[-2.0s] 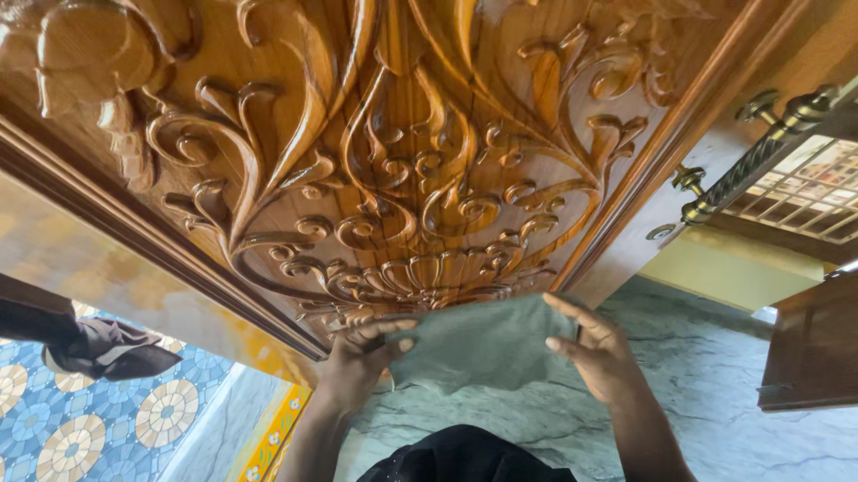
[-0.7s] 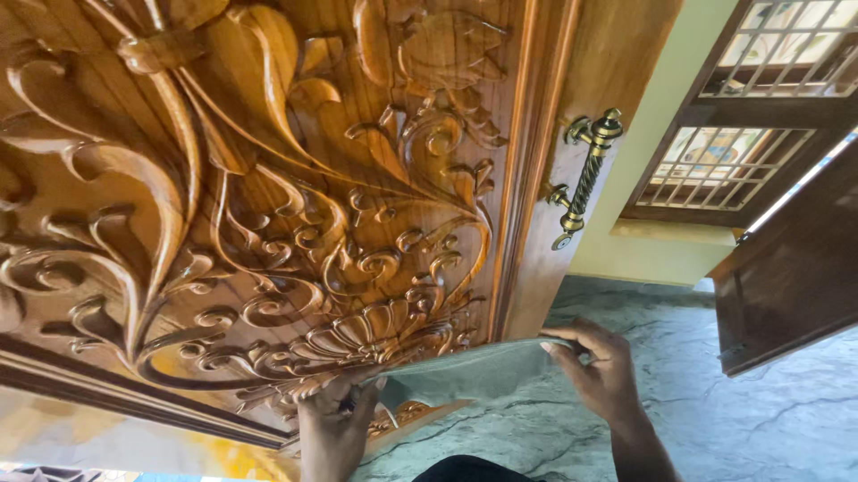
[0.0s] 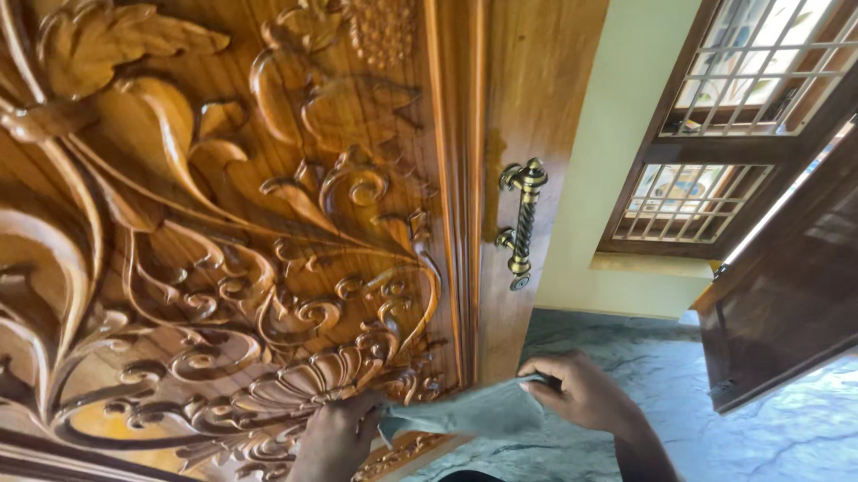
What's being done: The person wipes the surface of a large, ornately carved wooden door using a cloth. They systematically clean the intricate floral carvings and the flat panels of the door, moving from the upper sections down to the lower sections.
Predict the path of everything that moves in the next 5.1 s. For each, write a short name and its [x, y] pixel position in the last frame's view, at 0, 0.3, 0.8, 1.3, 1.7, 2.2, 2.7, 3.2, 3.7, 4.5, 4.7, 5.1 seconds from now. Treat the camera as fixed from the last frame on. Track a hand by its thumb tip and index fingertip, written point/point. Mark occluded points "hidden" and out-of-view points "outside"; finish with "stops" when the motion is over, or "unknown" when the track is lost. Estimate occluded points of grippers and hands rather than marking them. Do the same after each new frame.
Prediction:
grey-green cloth: [466, 410] [439, 376] [402, 349] [393, 305] [389, 235] [347, 147] [417, 231] [393, 186] [468, 56] [536, 124] [523, 28] outside
left hand: [378, 409]/[383, 395] [345, 381]/[348, 368] [310, 375]/[305, 362] [348, 370]/[319, 348] [403, 268]/[382, 233] [371, 192]/[357, 142] [420, 275]/[421, 234] [403, 233]/[388, 189] [473, 76]/outside [611, 202]/[574, 165] [590, 133]/[596, 55] [492, 88]/[512, 5]
right hand: [527, 387]/[524, 378] [514, 345]/[511, 338] [478, 311]/[469, 298] [453, 291]/[460, 267] [423, 248]/[442, 205] [386, 171]/[411, 105] [425, 252]/[462, 214] [411, 212]/[428, 165] [506, 69]/[495, 47] [503, 225]/[513, 198] [521, 147]/[535, 108] [532, 74]/[532, 7]

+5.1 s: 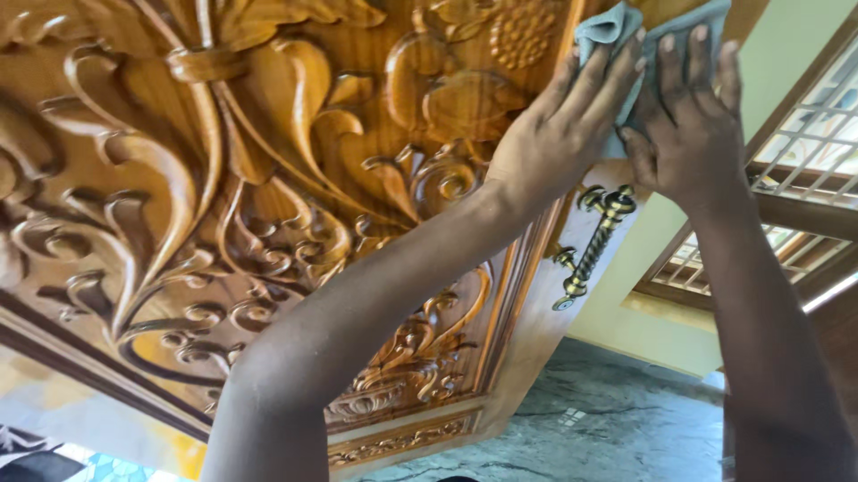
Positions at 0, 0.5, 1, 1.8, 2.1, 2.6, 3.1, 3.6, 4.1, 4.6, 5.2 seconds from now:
grey-green cloth: [643, 54] [578, 90] [277, 167] outside outside outside [102, 441] [89, 432] outside outside [162, 367]
left hand: [589, 131]/[634, 66] [476, 172]/[485, 141] [194, 232]/[183, 218] outside outside outside [115, 457]/[79, 435] [132, 450]/[85, 429] outside outside [140, 401]/[142, 373]
right hand: [625, 129]/[642, 69] [572, 151]/[594, 74] [309, 229]/[297, 151] outside outside outside [122, 478]/[96, 448] [91, 455]/[52, 448] outside [31, 279]/[58, 211] [178, 387]/[181, 351]

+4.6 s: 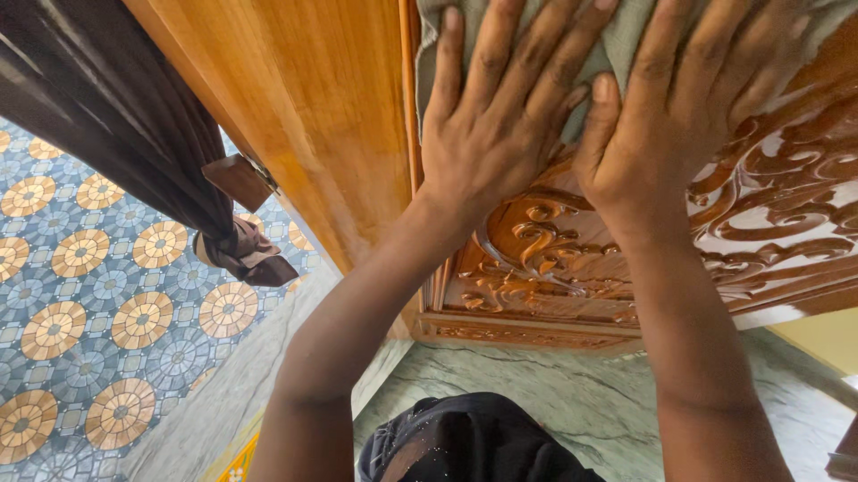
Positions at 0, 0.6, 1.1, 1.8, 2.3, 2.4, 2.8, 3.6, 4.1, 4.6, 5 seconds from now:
grey-green cloth: [610, 47] [528, 205] [530, 282] [737, 88] [691, 164] [668, 193] [598, 259] outside outside [745, 203] [632, 268]
left hand: [578, 83]/[587, 9] [503, 230]/[519, 205] [512, 305]/[528, 278] [725, 85]/[729, 24] [657, 208]/[684, 161] [636, 228]/[657, 191] [590, 281]/[601, 257] outside outside [718, 247]/[747, 208] [613, 295]/[629, 267]
right hand: [612, 74]/outside [528, 229]/[542, 197] [538, 304]/[544, 276] unknown

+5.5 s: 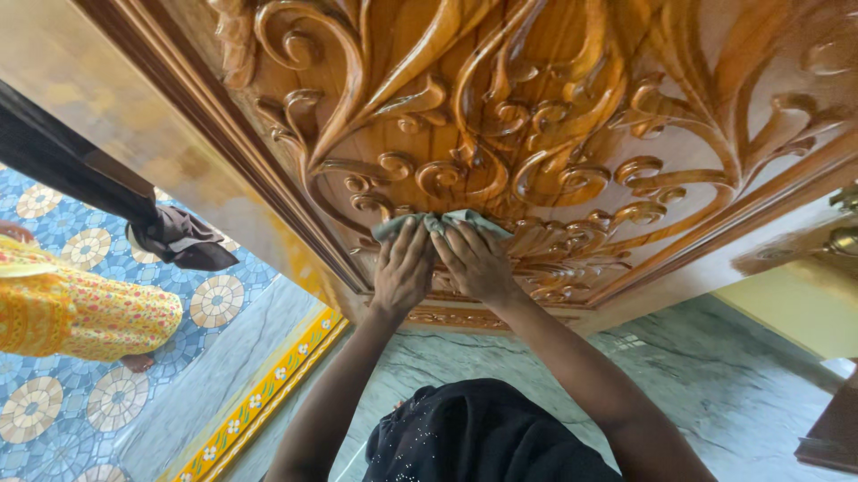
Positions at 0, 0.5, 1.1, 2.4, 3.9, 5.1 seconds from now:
grey-green cloth: [440, 225] [561, 233] [467, 224] [389, 248] [484, 226] [635, 216]
left hand: [429, 260]/[433, 231] [544, 266]/[555, 241] [429, 238]/[445, 217] [388, 275]/[365, 249] [472, 250]/[471, 220] [621, 241]/[643, 211]
right hand: [441, 264]/[437, 234] [561, 258]/[566, 235] [462, 250]/[479, 220] [392, 276]/[382, 247] [491, 242]/[495, 216] [650, 229]/[665, 209]

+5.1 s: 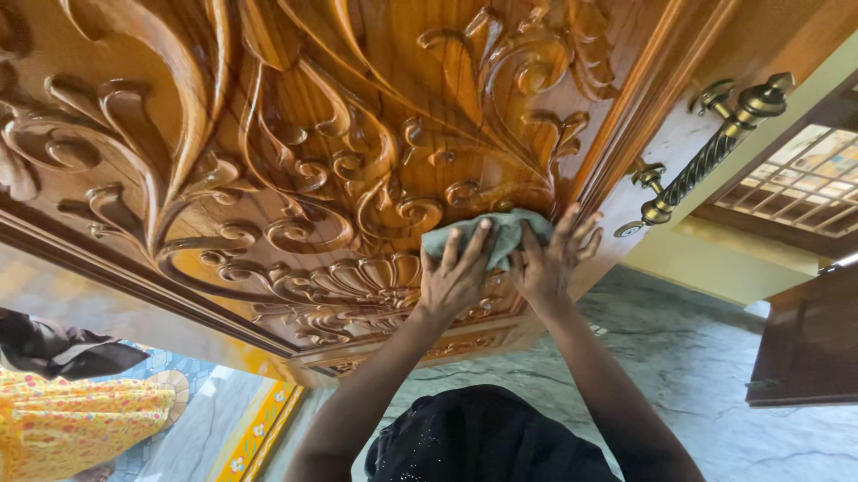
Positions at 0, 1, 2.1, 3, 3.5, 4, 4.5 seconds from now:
grey-green cloth: [493, 236] [496, 274] [480, 190] [456, 154] [541, 146] [581, 177] [681, 92]
left hand: [487, 262]/[492, 231] [489, 300]/[500, 268] [449, 222]/[473, 189] [445, 200]/[428, 147] [516, 176]/[553, 128] [567, 197]/[608, 163] [650, 76]/[775, 52]
right hand: [511, 244]/[520, 222] [507, 289]/[516, 271] [485, 206]/[507, 172] [470, 161]/[480, 119] [541, 153]/[566, 114] [582, 193]/[600, 156] [644, 159]/[723, 122]

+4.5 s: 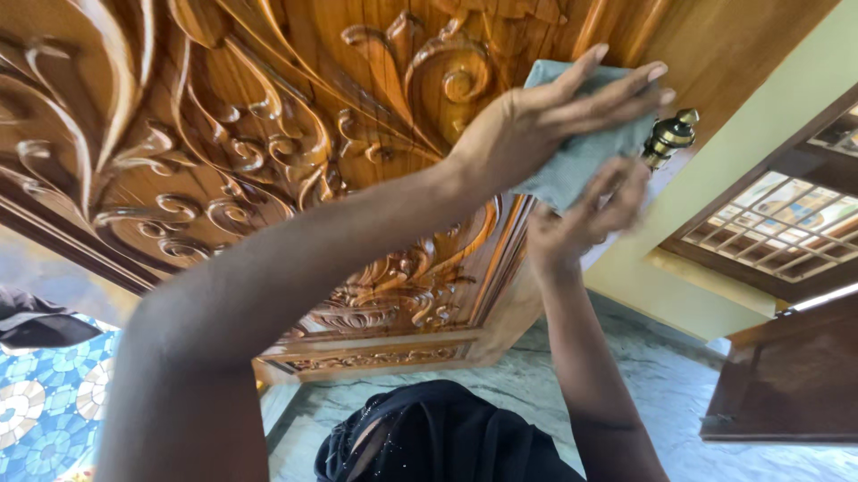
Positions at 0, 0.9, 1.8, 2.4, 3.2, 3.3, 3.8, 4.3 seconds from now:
grey-green cloth: [585, 137] [502, 282] [407, 287] [252, 262] [345, 255] [384, 248] [408, 270] [288, 281]
left hand: [561, 117]/[655, 112] [501, 285]/[532, 274] [362, 319]/[380, 293] [201, 279]/[196, 245] [321, 289]/[328, 254] [350, 288]/[362, 254] [369, 291]/[386, 262] [262, 309]/[270, 276]
right hand: [553, 194]/[619, 169] [456, 300]/[495, 286] [380, 324]/[392, 302] [277, 283]/[279, 259] [377, 255]/[376, 243] [409, 250]/[417, 238] [399, 286]/[429, 265] [280, 324]/[302, 280]

